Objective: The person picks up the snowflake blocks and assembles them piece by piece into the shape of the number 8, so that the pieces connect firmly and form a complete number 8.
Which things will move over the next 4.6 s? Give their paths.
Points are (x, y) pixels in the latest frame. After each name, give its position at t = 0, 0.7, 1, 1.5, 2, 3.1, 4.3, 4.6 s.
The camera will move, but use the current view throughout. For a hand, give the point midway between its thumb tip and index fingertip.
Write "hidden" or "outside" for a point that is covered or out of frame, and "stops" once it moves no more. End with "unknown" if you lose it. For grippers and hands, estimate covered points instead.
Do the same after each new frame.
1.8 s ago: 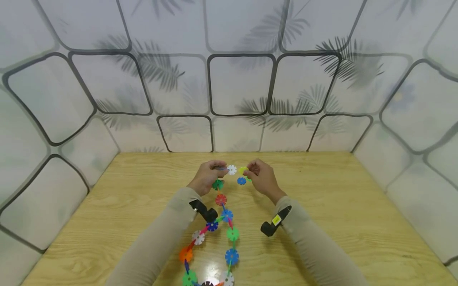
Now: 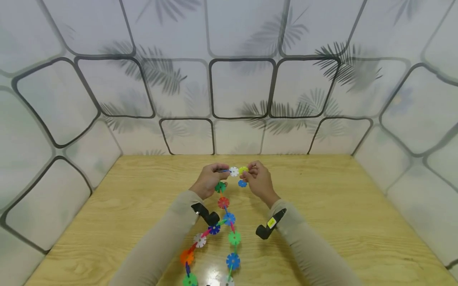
multicolored snowflake block assembly: (230, 218) (226, 218) (228, 218) (229, 219) (228, 220) (224, 223) (222, 226) (221, 226)
yellow snowflake block: (243, 171) (239, 172) (240, 170) (239, 171) (239, 172) (235, 175) stops
purple snowflake block: hidden hidden hidden hidden hidden (252, 177) (243, 176) (242, 177)
left hand: (230, 170) (229, 171) (230, 170) (231, 171) (229, 171) (231, 176) (234, 178) (235, 178)

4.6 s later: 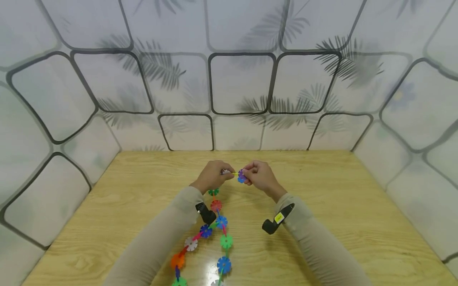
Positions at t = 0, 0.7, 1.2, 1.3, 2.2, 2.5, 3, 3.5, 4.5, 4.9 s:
multicolored snowflake block assembly: (221, 222) (222, 223) (222, 224) (223, 225) (222, 224) (219, 221) (218, 215) (219, 211) (219, 209) (231, 206)
yellow snowflake block: (235, 173) (237, 173) (236, 173) (236, 174) (236, 173) (226, 168) (218, 164) (212, 159) (208, 158) (208, 164)
purple snowflake block: (242, 173) (243, 173) (244, 173) (244, 173) (242, 173) (232, 167) (225, 162) (218, 157) (213, 155) (211, 160)
green snowflake block: hidden hidden hidden hidden hidden (251, 176) (252, 180) (257, 182) (234, 212) (246, 203)
left hand: (235, 175) (235, 174) (234, 174) (235, 175) (234, 175) (225, 169) (217, 165) (210, 161) (206, 160) (205, 166)
right hand: (243, 171) (244, 170) (245, 171) (245, 170) (244, 168) (257, 173) (252, 183) (255, 182) (225, 219) (239, 210)

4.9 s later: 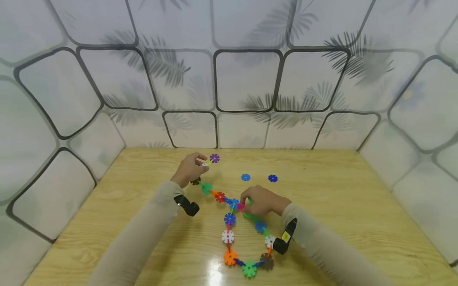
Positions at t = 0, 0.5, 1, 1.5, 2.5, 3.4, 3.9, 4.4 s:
multicolored snowflake block assembly: (234, 204) (245, 203) (249, 204) (251, 204) (254, 207) stops
yellow snowflake block: (212, 162) (212, 169) (212, 177) (214, 177) (216, 178) (218, 179) (216, 178) hidden
purple snowflake block: (215, 158) (212, 169) (214, 170) stops
green snowflake block: (249, 202) (248, 187) (246, 173) (230, 170) (225, 172) stops
left hand: (209, 164) (211, 169) (214, 171) (216, 171) (216, 170) (216, 174) (216, 169) (221, 171)
right hand: (242, 209) (253, 196) (238, 173) (229, 169) (227, 175) (229, 176) (233, 171) (269, 180)

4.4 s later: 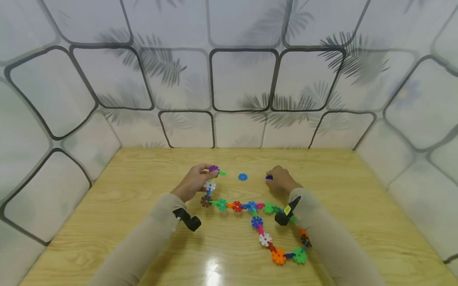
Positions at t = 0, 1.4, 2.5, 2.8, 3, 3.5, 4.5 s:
dark blue snowflake block: (269, 177) (233, 174) (230, 175) (229, 175) (227, 174) stops
right hand: (266, 180) (230, 173) (228, 171) (227, 170) (234, 166) (242, 181) (232, 178)

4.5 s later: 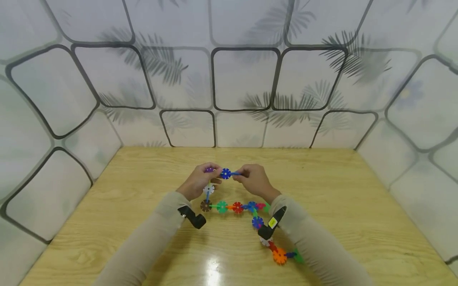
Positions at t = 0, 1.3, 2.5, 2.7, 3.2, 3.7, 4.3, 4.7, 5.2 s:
multicolored snowflake block assembly: (252, 207) (254, 209) (257, 194) (257, 194) (255, 178) (251, 162) (251, 165) stops
yellow snowflake block: hidden (209, 186) (214, 198) (216, 206) (218, 201) (220, 192) hidden hidden hidden
dark blue snowflake block: (225, 173) (225, 177) (228, 186) (228, 192) (228, 186) (231, 172) (231, 172) stops
light blue snowflake block: (235, 174) (235, 177) (235, 184) (236, 189) (236, 182) (240, 167) (241, 168) (241, 171) (244, 172)
left hand: (222, 170) (222, 174) (224, 187) (227, 191) (233, 184) (235, 171) (237, 172) (238, 174) (240, 175)
right hand: (233, 177) (234, 178) (263, 186) (262, 185) (257, 171) (251, 156) (252, 159) (252, 163) (250, 165)

